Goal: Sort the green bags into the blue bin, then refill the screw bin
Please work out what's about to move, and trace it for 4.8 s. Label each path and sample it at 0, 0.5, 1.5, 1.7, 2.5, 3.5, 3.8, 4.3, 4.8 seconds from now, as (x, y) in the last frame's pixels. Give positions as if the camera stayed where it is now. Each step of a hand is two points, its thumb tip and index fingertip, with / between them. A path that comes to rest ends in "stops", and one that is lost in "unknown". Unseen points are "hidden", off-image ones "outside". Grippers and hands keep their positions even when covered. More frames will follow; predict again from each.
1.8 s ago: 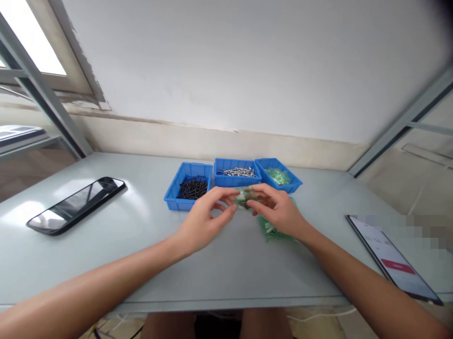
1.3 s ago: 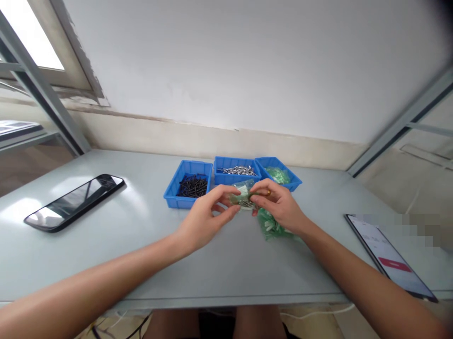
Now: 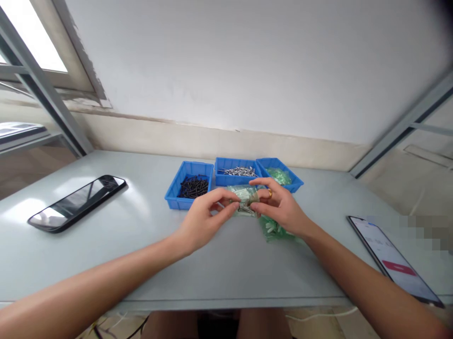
left hand: (238, 204)/(241, 205) (240, 203)/(232, 181) (236, 201)/(236, 202) (238, 209)/(240, 209) (243, 201)/(241, 211) (237, 195)/(233, 198) (239, 199)/(235, 195) (237, 200)/(239, 197) (240, 202)/(239, 201)
right hand: (251, 206)/(248, 187) (255, 199)/(257, 194) (246, 213)/(243, 203) (244, 216)/(243, 209) (260, 202)/(258, 201) (257, 195)/(257, 194) (259, 195)/(258, 195) (254, 200)/(254, 198) (253, 198)/(262, 198)

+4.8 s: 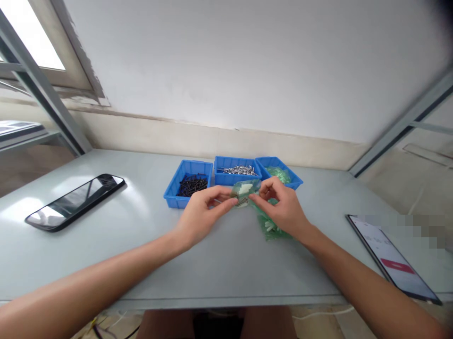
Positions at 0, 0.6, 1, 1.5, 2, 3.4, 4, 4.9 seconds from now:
left hand: (239, 201)/(237, 200) (239, 209)/(247, 199) (239, 208)/(240, 195) (240, 205)/(242, 202) (238, 202)/(233, 214) (242, 212)/(250, 209) (238, 205)/(240, 206) (236, 202)/(242, 196)
right hand: (252, 197)/(261, 197) (250, 199)/(250, 198) (252, 200)/(249, 200) (250, 205)/(248, 194) (248, 211)/(246, 199) (242, 217)/(249, 211) (254, 196)/(250, 199) (253, 197)/(253, 198)

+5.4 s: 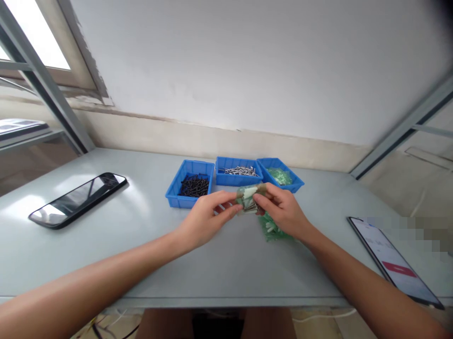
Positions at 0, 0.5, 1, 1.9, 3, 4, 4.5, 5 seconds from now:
small green bag of hardware: (249, 198) (250, 197) (248, 197) (246, 194) (247, 194) (279, 175) stops
left hand: (241, 208)/(246, 205) (237, 202)/(238, 213) (236, 201)/(240, 203) (237, 199)/(239, 198) (238, 200)/(240, 196) (239, 216)/(246, 214) (240, 218)/(247, 215) (241, 221)/(248, 219)
right hand: (255, 198)/(261, 207) (256, 195)/(257, 207) (254, 198)/(252, 201) (256, 197)/(254, 190) (257, 196)/(256, 195) (281, 181)/(284, 178) (280, 178)/(282, 173) (264, 208)/(261, 199)

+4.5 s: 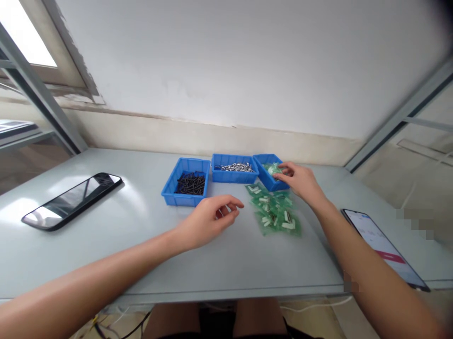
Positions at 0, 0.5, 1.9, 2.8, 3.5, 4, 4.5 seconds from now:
small green bag of hardware: (270, 205) (270, 205) (239, 196) (236, 190) (238, 194) (240, 195) (245, 207)
left hand: (236, 214)/(243, 211) (237, 217)/(244, 215) (237, 198)/(233, 203) (234, 200)/(233, 192) (236, 201)/(234, 190) (236, 201)/(239, 195) (240, 215)/(242, 204)
right hand: (275, 174)/(277, 169) (260, 204)/(257, 195) (247, 191)/(248, 192) (244, 201)/(245, 195) (244, 204)/(241, 191) (248, 198)/(248, 172) (255, 200)/(253, 212)

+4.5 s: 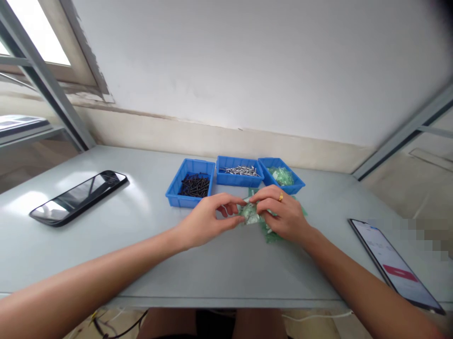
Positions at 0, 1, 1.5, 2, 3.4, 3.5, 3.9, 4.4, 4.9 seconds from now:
small green bag of hardware: (250, 212) (244, 219) (238, 213) (240, 211) (242, 205) (242, 204) (247, 198) (242, 202) (244, 198)
left hand: (244, 219)/(247, 207) (244, 228)/(241, 222) (233, 217)/(235, 218) (236, 216)/(233, 218) (232, 211)/(230, 213) (231, 211)/(229, 212) (234, 207)/(235, 203) (232, 198)/(232, 195) (237, 199)/(233, 203)
right hand: (260, 204)/(258, 217) (251, 215)/(253, 222) (240, 223)/(238, 211) (240, 217)/(238, 213) (250, 207)/(245, 206) (250, 206)/(245, 204) (258, 200)/(256, 198) (250, 205)/(252, 199) (276, 226)/(257, 214)

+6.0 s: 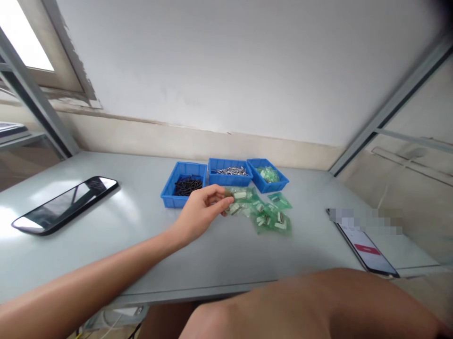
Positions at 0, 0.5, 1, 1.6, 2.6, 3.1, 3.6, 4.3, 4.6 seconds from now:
small green bag of hardware: (240, 200) (226, 188) (228, 182) (229, 190) (228, 189) (229, 188) (229, 191) (276, 164) (271, 174)
left hand: (234, 201)/(230, 205) (227, 194)/(228, 197) (224, 187)/(218, 188) (225, 189)/(221, 192) (227, 195)/(225, 194) (224, 189)/(222, 194) (222, 189)/(220, 190) (230, 283)/(253, 265) (242, 254)/(252, 243)

